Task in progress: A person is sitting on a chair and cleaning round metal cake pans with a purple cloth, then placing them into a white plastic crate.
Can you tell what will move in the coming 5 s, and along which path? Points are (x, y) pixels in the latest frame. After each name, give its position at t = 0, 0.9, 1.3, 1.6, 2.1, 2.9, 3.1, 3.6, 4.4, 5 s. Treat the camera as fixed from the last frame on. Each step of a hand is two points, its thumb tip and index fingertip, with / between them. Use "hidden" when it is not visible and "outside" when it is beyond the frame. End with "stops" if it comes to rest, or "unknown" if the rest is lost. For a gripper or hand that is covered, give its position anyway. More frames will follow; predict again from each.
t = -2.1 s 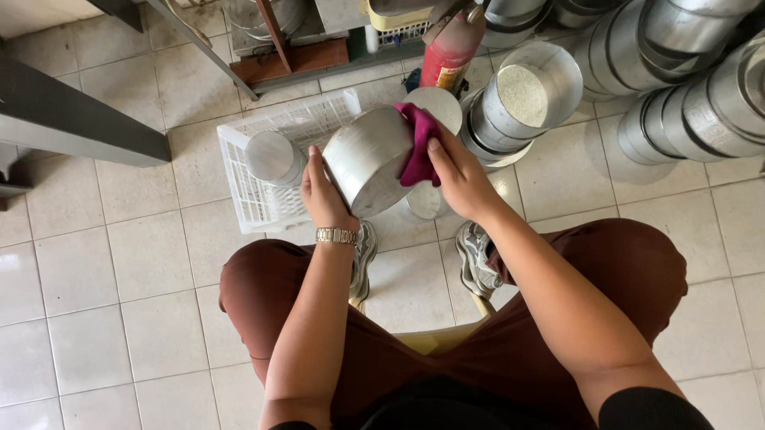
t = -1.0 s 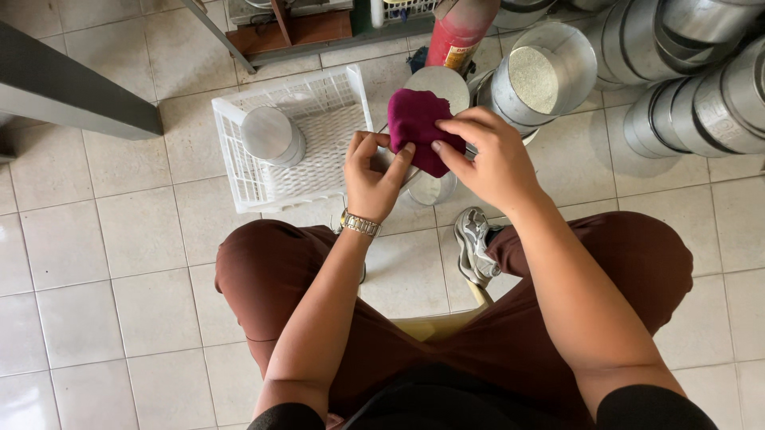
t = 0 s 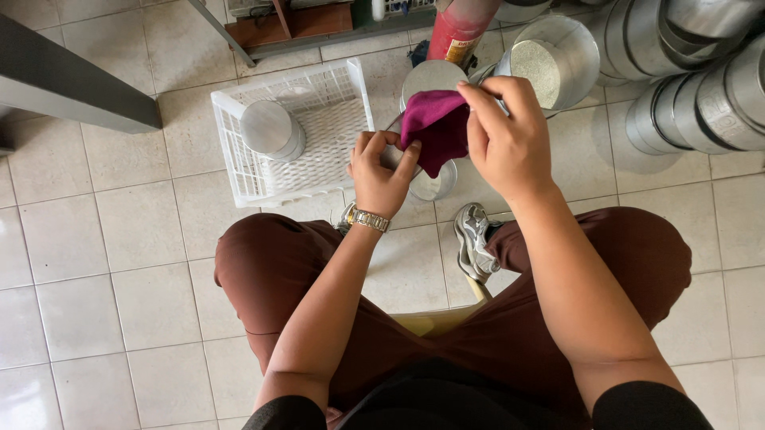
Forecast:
purple cloth: (435, 127) (421, 128) (423, 131) (425, 127) (429, 131) (443, 108) (409, 120) (409, 136) (494, 95) (409, 135)
round metal cake pan: (400, 149) (416, 174) (418, 176) (417, 173) (423, 171) (416, 147) (401, 164) (386, 153) (374, 117) (381, 116)
left hand: (419, 153)/(405, 159) (386, 141)/(400, 160) (393, 140)/(400, 166) (388, 140)/(399, 162) (385, 129)/(405, 148) (380, 135)/(374, 128) (369, 140)/(381, 171) (362, 134)/(365, 176) (330, 114)/(345, 123) (338, 115)/(364, 114)
right hand: (480, 106)/(464, 89) (432, 167)/(422, 158) (456, 148)/(434, 148) (425, 191)/(417, 183) (473, 162)/(455, 135) (449, 119)/(443, 99) (404, 174)/(391, 137) (395, 177)/(412, 118) (519, 79)/(517, 68) (400, 186)/(391, 143)

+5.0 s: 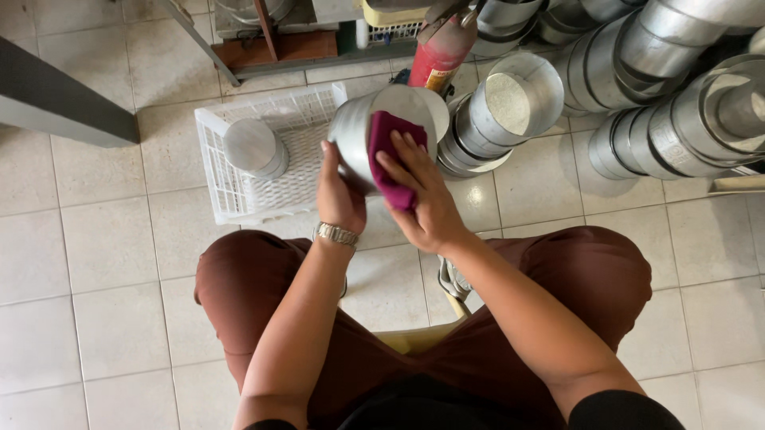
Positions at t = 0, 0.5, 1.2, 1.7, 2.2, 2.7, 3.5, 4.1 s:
purple cloth: (394, 155) (419, 139) (421, 136) (451, 164) (393, 160) (458, 123) (457, 128) (404, 146)
round metal cake pan: (368, 137) (379, 153) (402, 162) (414, 155) (376, 180) (397, 173) (399, 165) (372, 173)
left hand: (326, 136)/(351, 135) (336, 145)/(354, 149) (368, 164)/(382, 186) (378, 162)/(382, 177) (365, 161)/(362, 199) (334, 150)/(345, 183) (343, 149)/(361, 154) (346, 148)/(344, 172)
right hand: (385, 204)/(378, 162) (406, 179)/(419, 133) (419, 174)/(403, 143) (476, 132)/(455, 133) (402, 192)/(388, 155) (469, 106)/(460, 113) (458, 133)/(441, 137) (403, 202)/(381, 173)

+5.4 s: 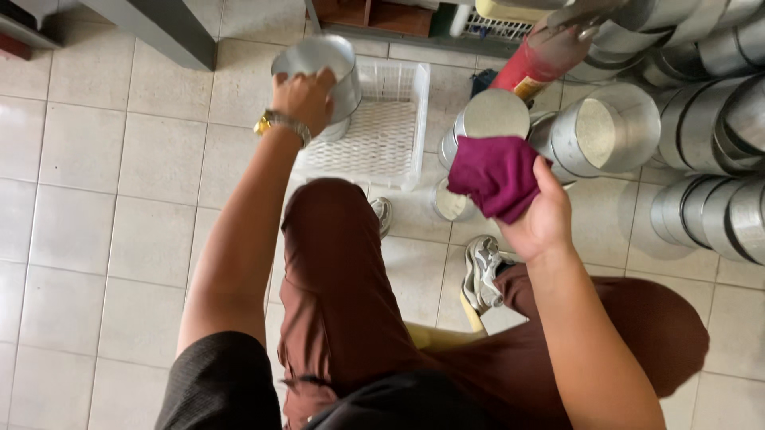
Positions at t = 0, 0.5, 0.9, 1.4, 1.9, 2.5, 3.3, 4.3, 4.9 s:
purple cloth: (494, 174) (462, 171) (455, 177) (455, 180) (455, 181) (473, 175) (698, 138) (679, 123) (552, 127)
round metal cake pan: (317, 75) (309, 100) (307, 91) (310, 95) (309, 96) (311, 85) stops
round metal cake pan: (453, 199) (453, 199) (453, 199) (453, 199) (453, 199) (453, 199) (453, 199) (454, 230) (487, 143)
left hand: (333, 104)/(331, 91) (320, 139)/(319, 132) (314, 129)/(318, 124) (321, 126)/(322, 127) (323, 125)/(323, 126) (332, 115)/(332, 85) (523, 166)/(530, 110) (466, 234)/(475, 224) (504, 165)/(500, 167)
right hand: (538, 163)/(513, 146) (495, 146)/(472, 149) (486, 154)/(464, 161) (486, 157)/(466, 164) (487, 160)/(467, 166) (506, 155)/(478, 154) outside/(745, 117) (755, 120)/(731, 99) (541, 163)/(551, 125)

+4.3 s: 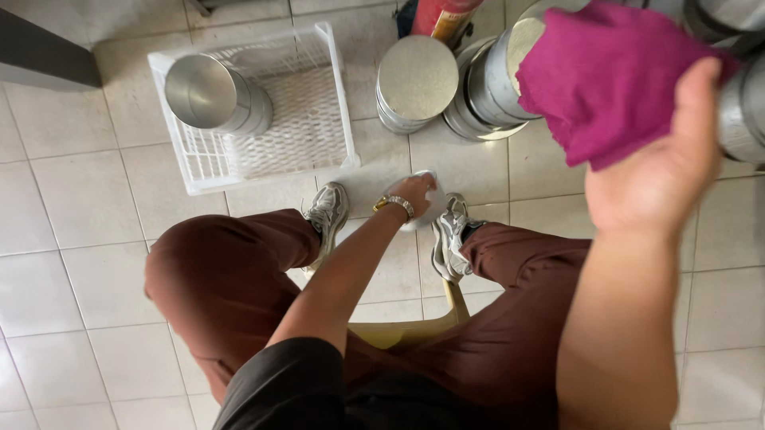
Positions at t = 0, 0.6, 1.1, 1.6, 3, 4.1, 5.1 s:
purple cloth: (612, 81) (442, 132) (396, 139) (452, 102) (381, 166) (356, 255) (371, 287)
round metal cake pan: (418, 201) (405, 138) (370, 148) (404, 142) (401, 138) (349, 216) (355, 252)
left hand: (427, 209)/(435, 196) (409, 175)/(410, 172) (360, 167)/(368, 170) (360, 149)/(363, 172) (342, 132)/(359, 161) (321, 266)/(310, 245) (356, 280)/(348, 262)
right hand: (708, 73)/(680, 31) (440, 181)/(442, 127) (372, 225)/(374, 171) (465, 145)/(445, 124) (377, 217)/(366, 157) outside (366, 355)/(363, 326)

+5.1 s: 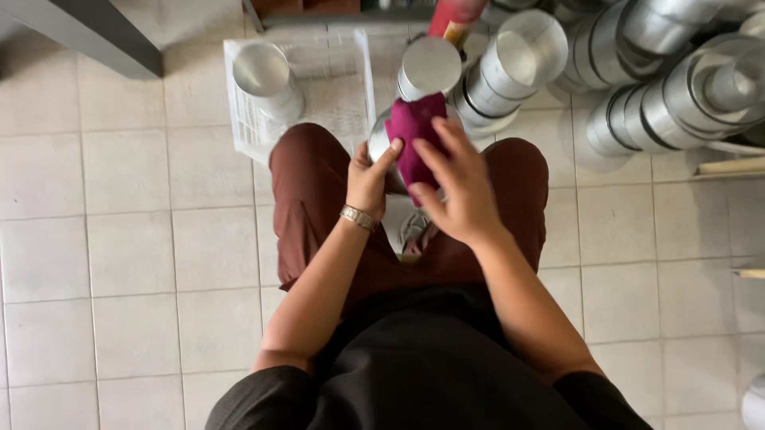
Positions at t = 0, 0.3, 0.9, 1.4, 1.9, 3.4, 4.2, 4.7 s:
purple cloth: (417, 140) (419, 133) (427, 144) (423, 141) (408, 147) (440, 139) (455, 128) (446, 126)
round metal cake pan: (394, 149) (396, 95) (393, 50) (400, 66) (409, 82) (437, 63) (411, 93) (463, 96)
left hand: (404, 142)/(394, 142) (364, 139)/(379, 151) (368, 129)/(382, 147) (379, 147)/(393, 168) (388, 158)/(394, 175) (378, 143)/(374, 156) (348, 130)/(380, 134) (419, 188)/(421, 165)
right hand: (411, 189)/(416, 147) (409, 169)/(414, 131) (415, 162)/(439, 129) (425, 157)/(433, 124) (401, 171)/(400, 150) (445, 123)/(435, 121) (506, 117)/(457, 108) (507, 113)/(449, 102)

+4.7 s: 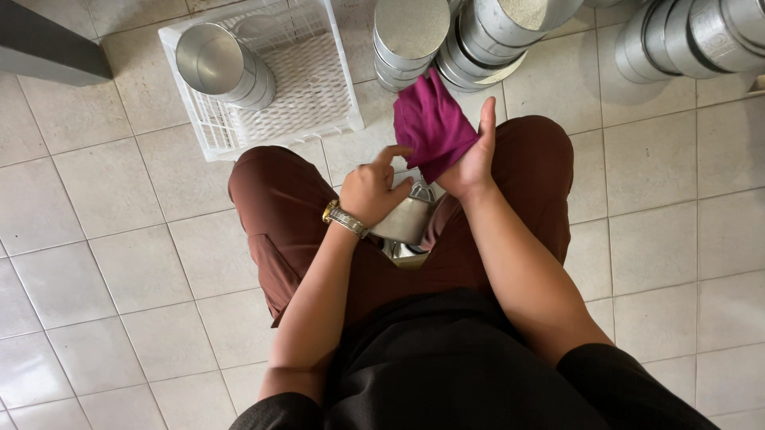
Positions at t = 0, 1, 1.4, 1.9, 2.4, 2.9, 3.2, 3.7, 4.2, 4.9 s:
purple cloth: (432, 124) (436, 137) (434, 135) (441, 128) (446, 126) (441, 132) (440, 128) (449, 117) (448, 118) (413, 134)
round metal cake pan: (404, 219) (404, 219) (404, 219) (404, 219) (404, 219) (404, 219) (404, 219) (404, 219) (461, 223) (385, 162)
left hand: (410, 193)/(409, 164) (428, 171)/(406, 156) (397, 156)/(385, 153) (395, 153)/(385, 156) (399, 150)/(388, 155) (397, 154)/(390, 150) (394, 150)/(383, 150) (423, 196)/(419, 167) (452, 201)/(441, 190) (349, 144)/(349, 180)
right hand: (508, 99)/(431, 90) (510, 106)/(439, 110) (521, 112)/(432, 104) (529, 108)/(441, 92) (535, 98)/(445, 78) (529, 103)/(435, 83) (526, 102)/(442, 82) (538, 99)/(462, 72) (538, 104)/(462, 80) (419, 139)/(407, 118)

